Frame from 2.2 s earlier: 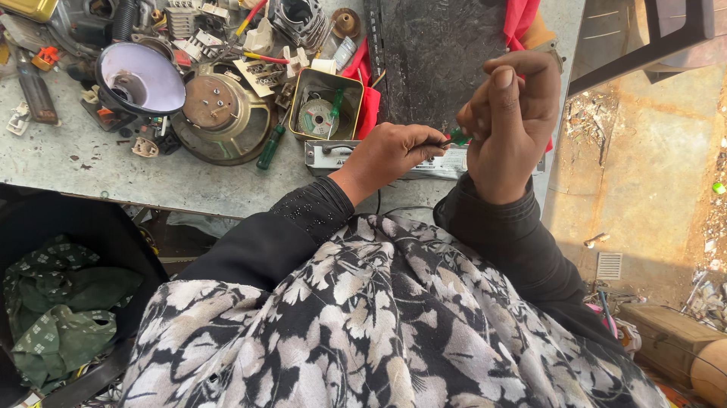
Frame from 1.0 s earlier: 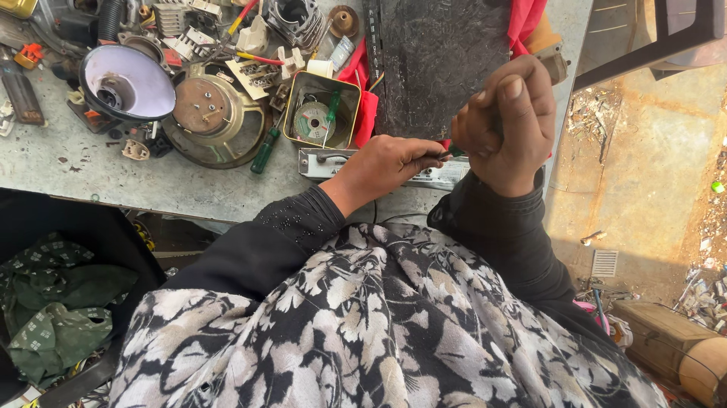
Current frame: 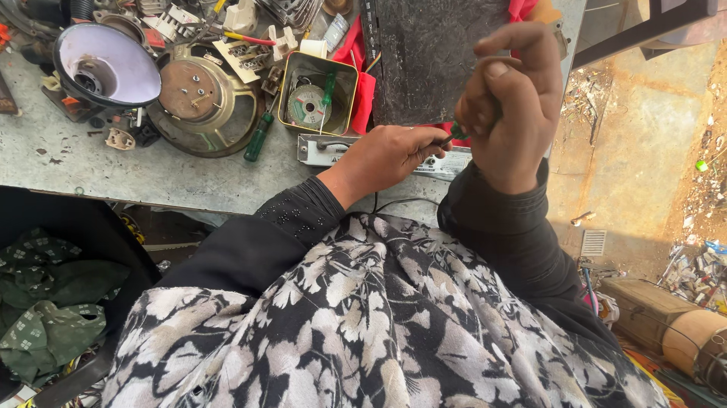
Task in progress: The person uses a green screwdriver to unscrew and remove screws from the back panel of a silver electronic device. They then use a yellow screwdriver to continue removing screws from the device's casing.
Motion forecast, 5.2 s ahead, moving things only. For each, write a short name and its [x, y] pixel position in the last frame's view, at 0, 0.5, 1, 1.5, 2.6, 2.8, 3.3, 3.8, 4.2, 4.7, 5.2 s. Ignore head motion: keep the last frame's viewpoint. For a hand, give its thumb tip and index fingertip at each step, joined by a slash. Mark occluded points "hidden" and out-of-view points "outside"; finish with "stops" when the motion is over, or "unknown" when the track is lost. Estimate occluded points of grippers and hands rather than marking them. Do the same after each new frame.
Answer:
green-handled screwdriver: [458, 131] [459, 140] [460, 143] [475, 158] [477, 221] [470, 215] [472, 213] [467, 200] [451, 183] [453, 198] [453, 201]
silver DVD player: [427, 160] [424, 161] [425, 164] [410, 166] [404, 151] [396, 149] [395, 145] [396, 140] [400, 142] stops
left hand: [437, 153]/[446, 136] [440, 158]/[447, 142] [438, 161]/[444, 146] [421, 189]/[429, 128] [343, 172]/[369, 146] [345, 171]/[371, 144] [347, 166]/[371, 140] [350, 163]/[372, 139] [347, 169]/[371, 138] stops
right hand: [503, 72]/[496, 56] [521, 102]/[511, 98] [520, 108]/[512, 112] [486, 141]/[506, 117] [472, 230]/[481, 213] [461, 227]/[472, 208] [466, 229]/[474, 203] [480, 236]/[475, 198] [448, 263]/[448, 168] [446, 212]/[458, 193] [448, 215]/[459, 195]

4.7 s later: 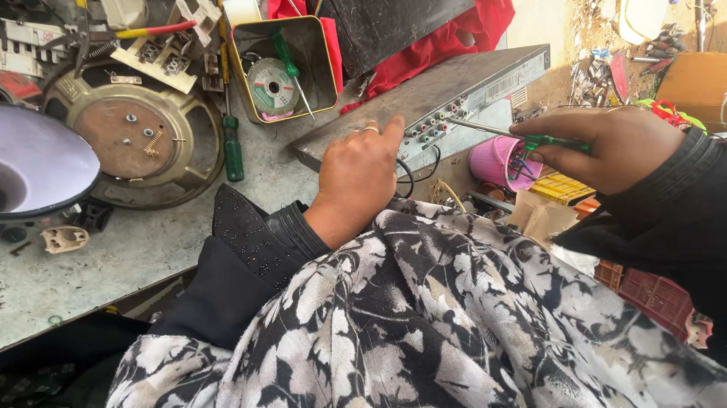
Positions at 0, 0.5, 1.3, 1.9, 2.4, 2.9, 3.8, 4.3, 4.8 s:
green-handled screwdriver: [527, 138] [526, 141] [547, 127] [546, 133] [537, 138] [533, 122] [520, 108] [523, 113] [556, 102]
silver DVD player: [427, 109] [430, 110] [417, 113] [411, 109] [404, 108] [411, 114] [453, 116] [446, 107] [444, 125]
left hand: [378, 159]/[393, 123] [382, 161]/[398, 119] [395, 156]/[402, 122] [400, 156]/[402, 121] [402, 150]/[399, 116] [393, 160]/[399, 125] [401, 153]/[409, 124] [404, 165]/[417, 124] [392, 164]/[406, 124]
right hand: [532, 156]/[524, 131] [533, 158]/[525, 132] [559, 127]/[540, 126] [542, 133]/[526, 126] [545, 147]/[527, 129] [614, 161]/[517, 129] [579, 146]/[537, 97] [619, 194]/[554, 116] [542, 107]/[529, 88]

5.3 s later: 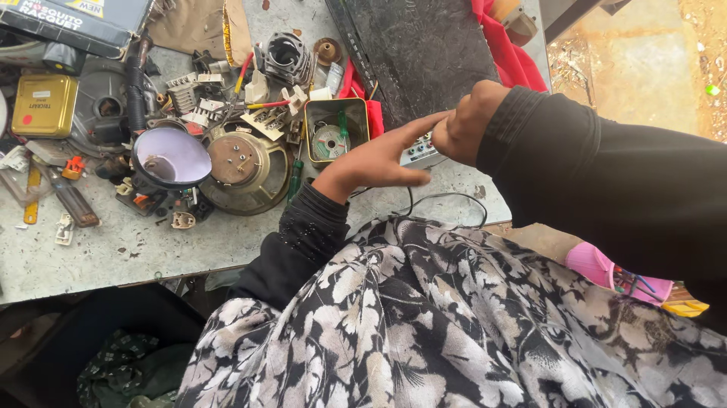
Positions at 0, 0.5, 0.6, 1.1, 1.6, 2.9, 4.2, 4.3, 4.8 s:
green-handled screwdriver: [476, 130] [482, 112] [485, 113] [483, 107] [482, 101] [469, 106] [471, 109] [471, 114] [475, 106]
silver DVD player: [427, 152] [452, 144] [456, 141] [462, 134] [461, 137] [452, 135] [455, 140] stops
left hand: [425, 180]/[446, 115] [442, 138]/[451, 121] [447, 137]/[453, 121] [457, 128]/[461, 112] [458, 128]/[460, 110] [456, 126]/[457, 109] [461, 131]/[454, 120] [461, 131]/[454, 122] [459, 132]/[449, 125]
right hand: [462, 134]/[462, 122] [481, 92]/[484, 78] [487, 71]/[477, 88] [504, 65]/[500, 105] [523, 27]/[501, 65] [511, 52]/[493, 62] [506, 68]/[495, 83] [513, 72]/[507, 90] [499, 71]/[487, 61]

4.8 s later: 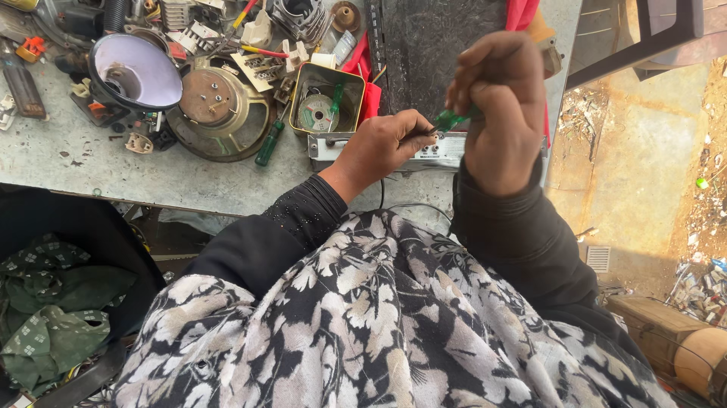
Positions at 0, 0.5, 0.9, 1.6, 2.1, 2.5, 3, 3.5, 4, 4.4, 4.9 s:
green-handled screwdriver: [446, 120] [439, 121] [443, 117] [448, 123] [444, 124] [444, 124] [444, 125] [447, 121] [442, 127] [461, 104] [460, 112]
left hand: [434, 143]/[427, 132] [432, 141]/[427, 129] [430, 136]/[435, 121] [430, 135]/[435, 116] [434, 140]/[434, 123] [430, 140]/[435, 127] [432, 141]/[431, 130] [431, 137]/[434, 120] [434, 137]/[427, 129] [433, 130]/[424, 122] [428, 129]/[438, 114]
right hand: [481, 92]/[472, 76] [473, 75]/[463, 82] [455, 56]/[448, 62] [480, 67]/[472, 91] [473, 58]/[466, 77] [476, 109]/[462, 119] [462, 69]/[456, 78] [493, 46]/[483, 39] [479, 60]/[454, 76] [440, 100]/[474, 80] [463, 91]/[461, 81]

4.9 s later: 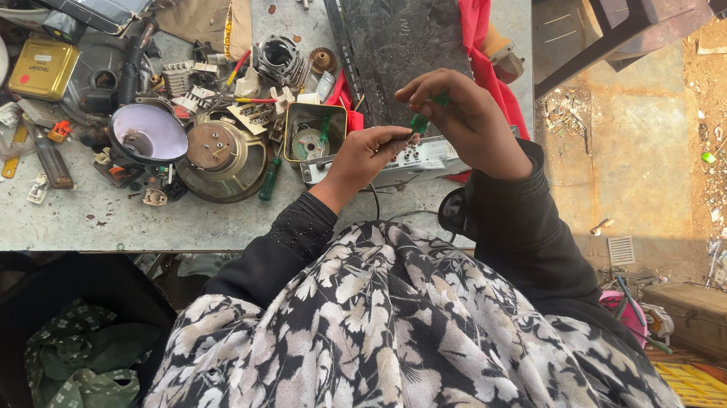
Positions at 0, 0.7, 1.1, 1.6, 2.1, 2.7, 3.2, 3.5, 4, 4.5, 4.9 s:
green-handled screwdriver: [419, 122] [420, 127] [426, 130] [420, 134] [432, 133] [450, 128] [445, 116] [433, 127] [431, 127] [437, 136] [435, 127]
silver DVD player: [413, 163] [414, 162] [421, 163] [417, 164] [423, 161] stops
left hand: [407, 145]/[414, 131] [408, 151]/[411, 137] [416, 149]/[410, 143] [416, 150]/[413, 141] [412, 147]/[413, 140] [416, 147]/[408, 140] [415, 148]/[415, 136] [416, 147]/[410, 141] [412, 151]/[416, 140] [421, 152]/[417, 144] [417, 147]/[418, 131]
right hand: [418, 105]/[412, 97] [428, 117]/[416, 97] [428, 113]/[422, 88] [414, 113]/[417, 93] [430, 123]/[425, 94] [439, 143]/[440, 114] [425, 124]/[431, 79] [435, 130]/[437, 101] [416, 132]/[424, 96] [427, 118]/[441, 89] [440, 119]/[443, 79]

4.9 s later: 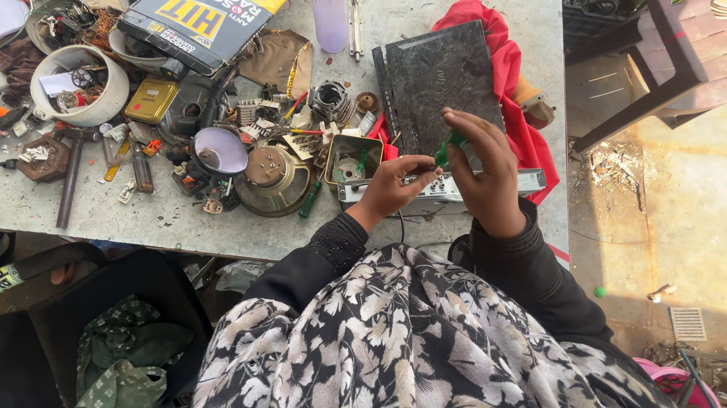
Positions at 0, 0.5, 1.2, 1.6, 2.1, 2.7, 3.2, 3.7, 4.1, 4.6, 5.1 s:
green-handled screwdriver: [444, 155] [452, 147] [498, 147] [517, 154] [484, 157] [479, 161] [469, 154] [453, 149] [452, 155] stops
silver DVD player: [441, 190] [440, 191] [440, 192] [437, 191] [438, 192] [437, 191] [436, 194] [432, 185] stops
left hand: [435, 178]/[436, 163] [440, 181]/[436, 168] [433, 186]/[436, 173] [438, 191]/[438, 171] [438, 200]/[441, 175] [438, 198]/[440, 174] [454, 177]/[459, 166] [451, 169]/[454, 162] [449, 171]/[449, 164] [451, 171]/[447, 166] [451, 175]/[445, 170]
right hand: [450, 149]/[449, 115] [431, 156]/[447, 116] [518, 137]/[561, 105] [537, 139]/[578, 115] [493, 146]/[529, 123] [483, 147]/[516, 122] [456, 148]/[482, 118] [486, 87]/[475, 125] [500, 111]/[481, 138] [520, 103]/[497, 138] [477, 116]/[478, 149]

